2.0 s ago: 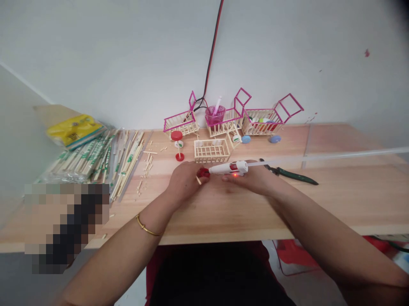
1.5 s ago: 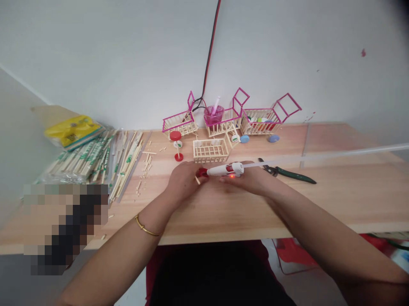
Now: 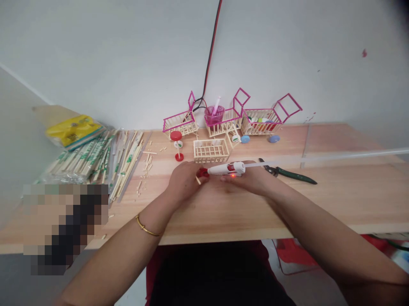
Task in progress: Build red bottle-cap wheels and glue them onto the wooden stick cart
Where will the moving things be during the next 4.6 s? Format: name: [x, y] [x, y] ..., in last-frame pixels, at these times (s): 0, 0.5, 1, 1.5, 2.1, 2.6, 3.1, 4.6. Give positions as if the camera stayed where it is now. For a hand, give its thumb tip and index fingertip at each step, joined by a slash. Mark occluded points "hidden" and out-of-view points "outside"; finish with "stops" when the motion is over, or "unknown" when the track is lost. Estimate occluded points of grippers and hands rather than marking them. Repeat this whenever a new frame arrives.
right hand: [221, 178]/[221, 175] [221, 179]/[221, 175] [222, 180]/[224, 177] [224, 179]/[230, 178] [222, 180]/[228, 178] [224, 177]/[226, 176] stops

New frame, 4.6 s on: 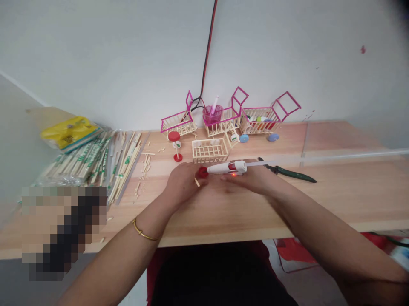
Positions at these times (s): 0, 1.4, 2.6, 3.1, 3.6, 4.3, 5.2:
short wooden axle stick: [197, 182] [190, 160] [194, 164] [194, 164] [197, 166] stops
left hand: [205, 181]/[203, 172] [192, 168]/[191, 162] [197, 166]/[194, 168] [196, 165]/[195, 168] [199, 169]/[200, 170] [199, 170]/[201, 171] [202, 178]/[200, 169]
right hand: [222, 177]/[224, 176] [221, 179]/[226, 178] [221, 182]/[225, 180] [222, 180]/[224, 178] [223, 178]/[226, 177] [224, 179]/[226, 177] [227, 176]/[233, 177]

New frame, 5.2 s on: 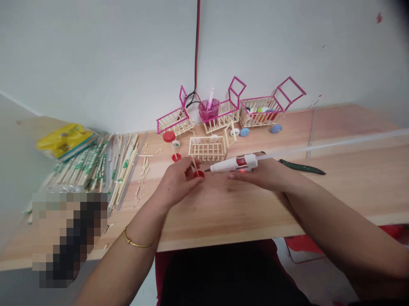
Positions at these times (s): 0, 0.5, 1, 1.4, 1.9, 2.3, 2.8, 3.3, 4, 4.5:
white hot glue gun: [237, 163] [240, 162] [245, 159] [247, 159] [246, 158] [245, 160] [243, 163] [244, 160] [243, 160] [237, 168]
left hand: [202, 178]/[199, 168] [199, 181]/[201, 165] [201, 183]/[200, 165] [196, 170]/[199, 167] stops
right hand: [228, 175]/[234, 176] [229, 175]/[237, 176] [236, 173]/[235, 171] [237, 173]/[236, 170] [236, 173]/[236, 171] [236, 174]/[234, 170] [237, 182]/[236, 176] [236, 177]/[236, 173] [236, 177]/[232, 170] [229, 182]/[233, 177]

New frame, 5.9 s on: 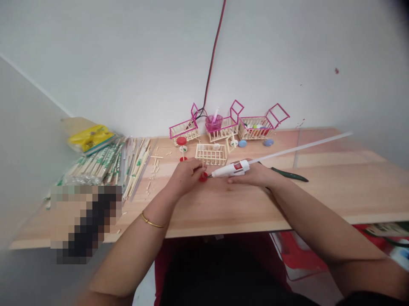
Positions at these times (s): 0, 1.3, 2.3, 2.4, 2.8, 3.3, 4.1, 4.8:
white hot glue gun: [233, 169] [241, 163] stops
left hand: [204, 169]/[205, 175] [205, 179]/[207, 174] [204, 181]/[203, 177] stops
right hand: [228, 183]/[227, 177] [235, 176]/[232, 169] [235, 177]/[232, 171] [236, 177]/[231, 171] [235, 176]/[231, 170] [234, 177]/[231, 171] [234, 174]/[232, 169] [234, 177]/[234, 174]

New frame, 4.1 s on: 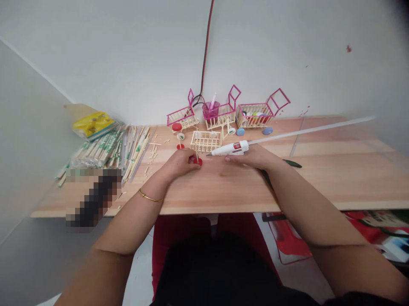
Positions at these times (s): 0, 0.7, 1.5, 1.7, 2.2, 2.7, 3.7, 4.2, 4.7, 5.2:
left hand: [199, 166]/[196, 163] [199, 168]/[196, 160] [196, 168]/[198, 161] [197, 170]/[198, 160] [196, 168]/[198, 159] [196, 167]/[198, 160] [198, 167]/[199, 164] [201, 154]/[200, 155] [200, 154]/[198, 157] [203, 156]/[198, 158]

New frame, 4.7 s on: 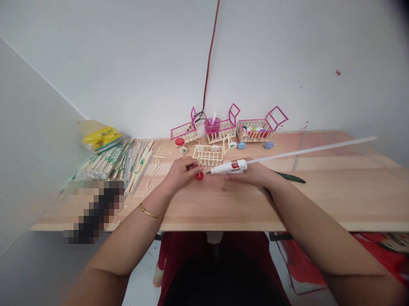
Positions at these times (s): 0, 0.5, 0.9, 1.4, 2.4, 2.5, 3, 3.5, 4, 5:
left hand: [202, 168]/[200, 171] [205, 170]/[200, 172] [205, 170]/[199, 173] [193, 173]/[197, 171] [206, 173]/[200, 173] [205, 170]/[201, 173] [202, 172]/[205, 174] [202, 186]/[203, 172] [196, 182]/[206, 178] [202, 168]/[199, 172]

